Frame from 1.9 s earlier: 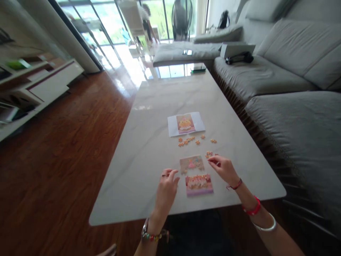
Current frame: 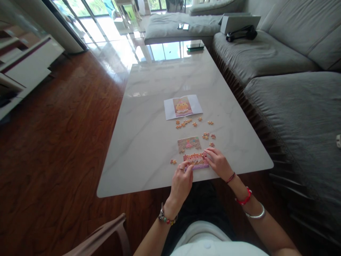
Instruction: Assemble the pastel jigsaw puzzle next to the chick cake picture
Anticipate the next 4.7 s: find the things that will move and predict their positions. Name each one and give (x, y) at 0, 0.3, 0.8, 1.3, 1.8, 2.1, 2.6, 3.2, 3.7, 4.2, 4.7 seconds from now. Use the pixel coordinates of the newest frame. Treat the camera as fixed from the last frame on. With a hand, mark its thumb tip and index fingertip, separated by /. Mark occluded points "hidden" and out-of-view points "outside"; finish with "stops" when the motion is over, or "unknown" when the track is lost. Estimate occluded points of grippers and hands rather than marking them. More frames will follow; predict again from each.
left hand: (191, 172)/(194, 166) (192, 175)/(197, 167) (188, 177)/(190, 168) (186, 177)/(188, 168) (184, 177)/(187, 167) (187, 174)/(186, 165) (182, 168)/(183, 161) (187, 168)/(187, 164) stops
right hand: (207, 158)/(203, 151) (205, 157)/(202, 152) (199, 166)/(196, 164) (186, 167)/(188, 167) (191, 167)/(188, 165) (188, 169)/(188, 169) (190, 169)/(187, 170) (192, 169)/(190, 170) stops

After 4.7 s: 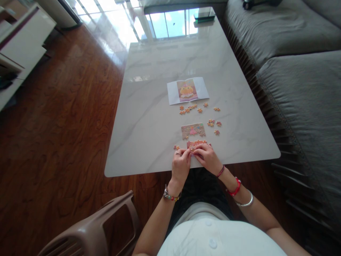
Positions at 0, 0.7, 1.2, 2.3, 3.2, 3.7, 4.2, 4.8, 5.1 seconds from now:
left hand: (191, 154)/(191, 150) (189, 158)/(188, 156) (193, 161)/(193, 155) (168, 114)/(169, 116) (176, 136)/(176, 130) (189, 149)/(190, 140) (188, 152)/(187, 144) (184, 151)/(184, 142) (185, 154)/(186, 147)
right hand: (195, 155)/(193, 155) (198, 154)/(195, 154) (199, 155)/(197, 153) (206, 96)/(206, 99) (214, 115)/(212, 117) (209, 125)/(207, 125) (208, 142)/(209, 143) stops

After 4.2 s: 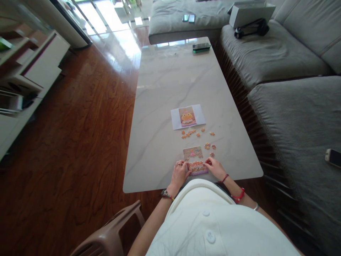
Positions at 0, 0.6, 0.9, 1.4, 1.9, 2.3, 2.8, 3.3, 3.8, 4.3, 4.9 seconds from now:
small orange-pink jigsaw piece: (179, 168) (179, 168) (179, 168) (179, 168) (180, 166) (189, 160) (187, 160) (186, 160) (183, 157) (179, 160) hidden
small pink jigsaw piece: (212, 154) (212, 154) (212, 154) (212, 154) (204, 158) (204, 160) (204, 159) (203, 160) (205, 160) (205, 163) (205, 163)
left hand: (190, 172)/(189, 166) (186, 171)/(186, 164) (187, 174)/(187, 168) (182, 170)/(181, 163) (180, 167)/(180, 167) (190, 162)/(189, 162) (187, 163)/(188, 161) (187, 163)/(186, 162) (184, 162)/(185, 156) (179, 162)/(181, 158) (190, 161)/(194, 156)
right hand: (205, 164)/(206, 165) (204, 166)/(204, 167) (205, 165)/(205, 166) (206, 162)/(207, 163) (204, 159)/(203, 159) (204, 161)/(203, 155) (206, 159)/(204, 157) (205, 161)/(203, 155) (207, 162)/(204, 156) (213, 156)/(212, 155) (203, 159)/(202, 159)

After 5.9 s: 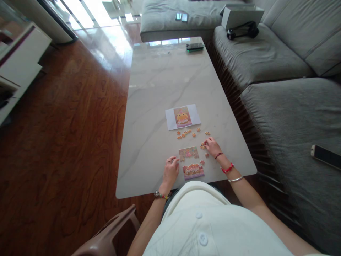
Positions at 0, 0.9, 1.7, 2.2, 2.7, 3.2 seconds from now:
small orange patterned jigsaw piece: (204, 145) (199, 158) (197, 160) (190, 164) (203, 162) (203, 163)
left hand: (177, 164)/(180, 160) (191, 162)/(195, 157) (180, 165)/(182, 161) (184, 172)/(183, 167) (182, 172)/(182, 170) (173, 167)/(173, 165)
right hand: (206, 146)/(204, 145) (199, 159)/(199, 159) (198, 162)/(197, 159) (190, 166)/(189, 162) (205, 165)/(203, 163) (207, 163)/(204, 159)

